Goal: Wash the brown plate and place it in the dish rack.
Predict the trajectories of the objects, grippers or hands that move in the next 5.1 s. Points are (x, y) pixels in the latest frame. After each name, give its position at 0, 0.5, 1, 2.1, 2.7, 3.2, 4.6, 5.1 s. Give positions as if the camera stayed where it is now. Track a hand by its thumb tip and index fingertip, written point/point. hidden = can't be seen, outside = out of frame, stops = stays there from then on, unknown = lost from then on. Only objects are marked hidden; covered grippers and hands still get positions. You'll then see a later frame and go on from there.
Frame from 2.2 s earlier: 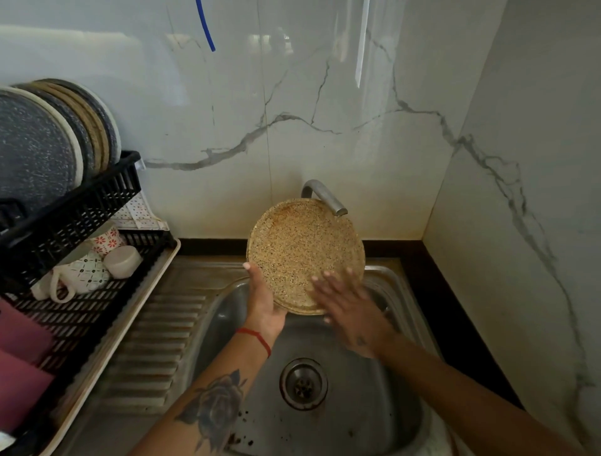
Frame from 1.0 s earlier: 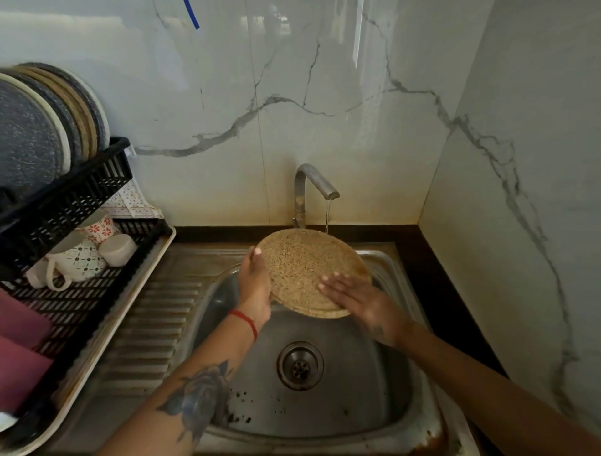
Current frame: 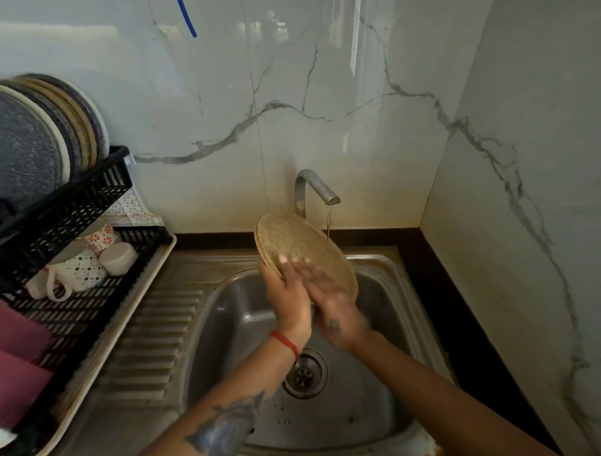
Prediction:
brown speckled plate: (306, 259) (313, 269) (309, 275) (329, 266) (327, 266) (350, 270) (316, 289) (324, 286)
left hand: (280, 255)/(276, 246) (259, 246)/(254, 237) (256, 272)/(258, 271) (279, 263)/(304, 265) (271, 278)/(300, 276) (293, 283)/(321, 282) (257, 285)/(271, 284) (266, 281)/(295, 292)
right hand: (305, 296)/(294, 261) (306, 319)/(290, 291) (324, 303)/(311, 275) (323, 233)/(344, 211) (289, 259)/(292, 227) (293, 264)/(302, 231) (361, 297)/(354, 266) (341, 254)/(343, 247)

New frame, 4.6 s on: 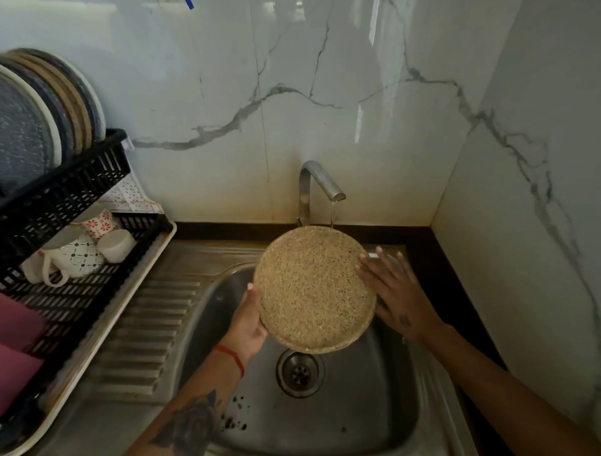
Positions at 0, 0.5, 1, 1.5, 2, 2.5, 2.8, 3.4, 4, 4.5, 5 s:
brown speckled plate: (316, 289) (324, 287) (331, 289) (327, 277) (322, 271) (321, 271) (328, 271) (315, 286) (342, 285) (362, 293) (313, 290)
left hand: (253, 282)/(269, 281) (262, 279)/(293, 290) (297, 271)/(298, 255) (263, 263)/(290, 269) (266, 269)/(292, 273) (267, 273)/(285, 274) (272, 276)/(288, 276) (241, 289)/(274, 292) (289, 281)/(293, 268) (312, 294)/(318, 293) (277, 283)/(283, 262)
right hand: (362, 301)/(357, 267) (343, 254)/(347, 247) (293, 230)/(296, 243) (304, 242)/(317, 212) (324, 236)/(343, 209) (337, 244)/(357, 217) (298, 294)/(299, 261) (379, 260)/(358, 260) (391, 273)/(387, 259) (409, 265)/(418, 245) (354, 294)/(358, 286)

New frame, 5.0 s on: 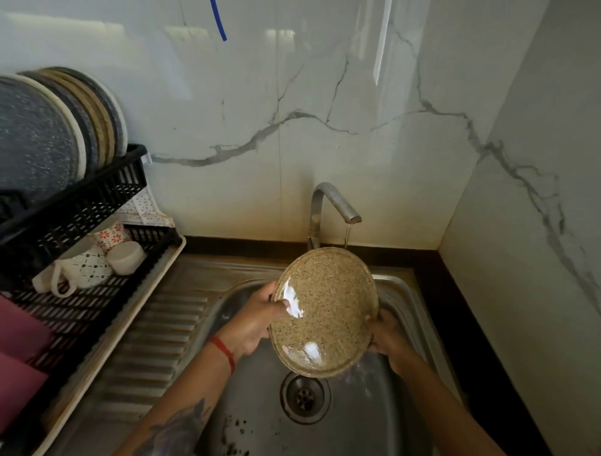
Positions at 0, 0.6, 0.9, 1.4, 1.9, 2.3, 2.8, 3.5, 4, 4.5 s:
brown speckled plate: (324, 311) (263, 311) (259, 311) (274, 329) (295, 348) (298, 364) (271, 365) (226, 286) outside outside
left hand: (291, 303)/(296, 282) (224, 319)/(229, 303) (221, 316)/(226, 304) (228, 319)/(232, 311) (219, 351)/(230, 329) (222, 363)/(231, 353) (166, 390)/(196, 320) (102, 313)/(119, 247) outside outside
right hand: (364, 316)/(368, 308) (302, 244)/(302, 232) (314, 243)/(307, 241) (322, 295)/(318, 297) (361, 333)/(353, 316) (367, 359)/(361, 342) (356, 367)/(356, 354) (288, 286)/(323, 266) (66, 98)/(77, 38) (32, 154)/(28, 104)

